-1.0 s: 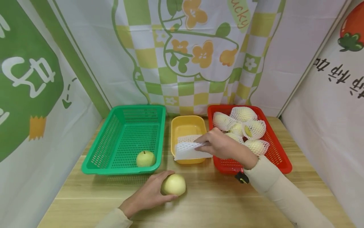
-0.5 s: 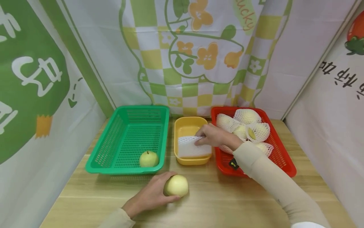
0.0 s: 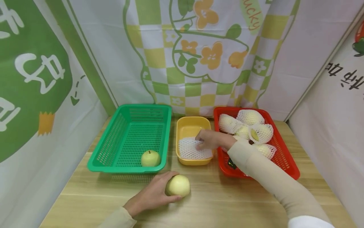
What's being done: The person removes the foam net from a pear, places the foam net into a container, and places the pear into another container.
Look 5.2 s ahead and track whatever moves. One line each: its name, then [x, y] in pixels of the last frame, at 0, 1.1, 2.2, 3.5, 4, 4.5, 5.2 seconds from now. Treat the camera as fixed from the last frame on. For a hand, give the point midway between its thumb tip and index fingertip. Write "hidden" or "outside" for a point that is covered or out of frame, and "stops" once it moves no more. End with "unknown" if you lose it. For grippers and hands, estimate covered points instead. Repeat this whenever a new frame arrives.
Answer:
yellow pear: [179, 186] [178, 186] [179, 185] [150, 161] [134, 152] [133, 158] [133, 159]
left hand: [176, 183] [176, 183] [177, 183] [148, 162] [132, 155] [131, 159] [133, 155]
right hand: [192, 147] [203, 142] [207, 161] stops

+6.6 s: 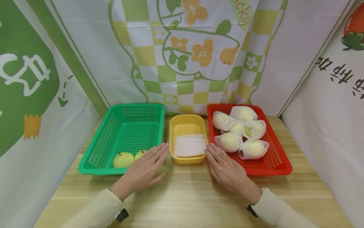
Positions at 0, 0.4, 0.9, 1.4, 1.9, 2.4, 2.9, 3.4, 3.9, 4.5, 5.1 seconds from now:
yellow pear: [254, 129] [254, 129] [254, 129] [254, 129] [253, 129] [253, 127] [252, 127] [252, 128] [252, 127] [240, 118] [214, 137]
white foam net: [257, 129] [257, 129] [257, 129] [257, 129] [255, 130] [251, 129] [249, 128] [249, 128] [248, 128] [236, 120] [210, 141]
right hand: [202, 158] [202, 158] [211, 153] [238, 129] [246, 130] [244, 127] [242, 128] [243, 129] [242, 128] [230, 120] [203, 138]

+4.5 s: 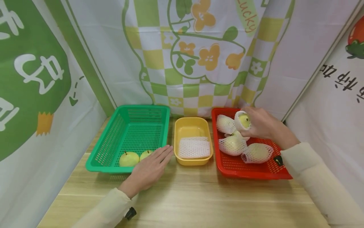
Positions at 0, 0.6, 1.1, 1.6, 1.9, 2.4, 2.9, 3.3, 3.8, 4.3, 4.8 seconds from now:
yellow pear: [245, 121] [219, 139] [199, 173] [193, 188] [188, 188] [190, 185] [190, 183] [189, 184] [189, 184] [189, 184] [185, 185]
white foam net: [241, 123] [216, 142] [197, 176] [190, 189] [187, 189] [190, 185] stops
left hand: [164, 157] [165, 157] [165, 157] [165, 157] [165, 157] [171, 170] [171, 180] [177, 179] [179, 178] [182, 180] [180, 182]
right hand: [235, 123] [209, 140] [193, 174] [188, 190] [181, 186] [185, 183] [185, 181] [182, 181] [182, 180] [182, 181] [183, 185]

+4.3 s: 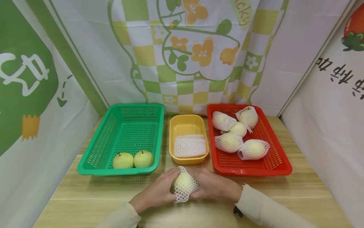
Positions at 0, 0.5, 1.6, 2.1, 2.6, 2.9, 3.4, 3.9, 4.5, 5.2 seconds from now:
yellow pear: [184, 184] [181, 186] [172, 184] [173, 184] stops
white foam net: [185, 185] [185, 186] [196, 186] [201, 157] [193, 127] [189, 121] [185, 121] [187, 132] stops
right hand: [177, 181] [178, 185] [194, 188] [201, 157] [191, 129] [187, 121] [183, 122] [184, 133] [184, 124] [199, 145]

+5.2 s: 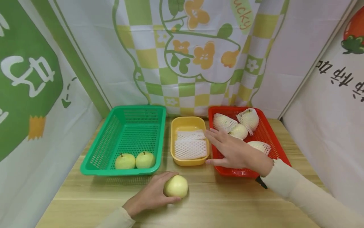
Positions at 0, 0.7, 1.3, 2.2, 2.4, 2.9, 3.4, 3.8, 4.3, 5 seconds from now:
yellow pear: [176, 187] [175, 187] [164, 185] [118, 140] [114, 143] [117, 150] [117, 152] stops
left hand: [175, 183] [174, 184] [164, 184] [118, 141] [115, 143] [116, 151] [116, 153] [115, 146] [141, 139] [166, 161]
right hand: [200, 146] [202, 157] stops

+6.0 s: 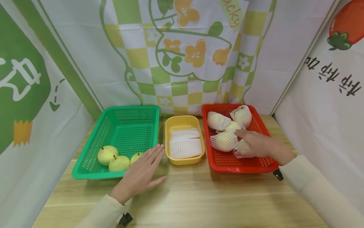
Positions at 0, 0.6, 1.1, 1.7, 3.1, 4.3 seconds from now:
pear in white foam net: [246, 148] [245, 149] [245, 148] [247, 145] [193, 176] [188, 188]
right hand: [228, 143] [236, 147] [236, 151] [241, 147] [194, 176] [180, 185]

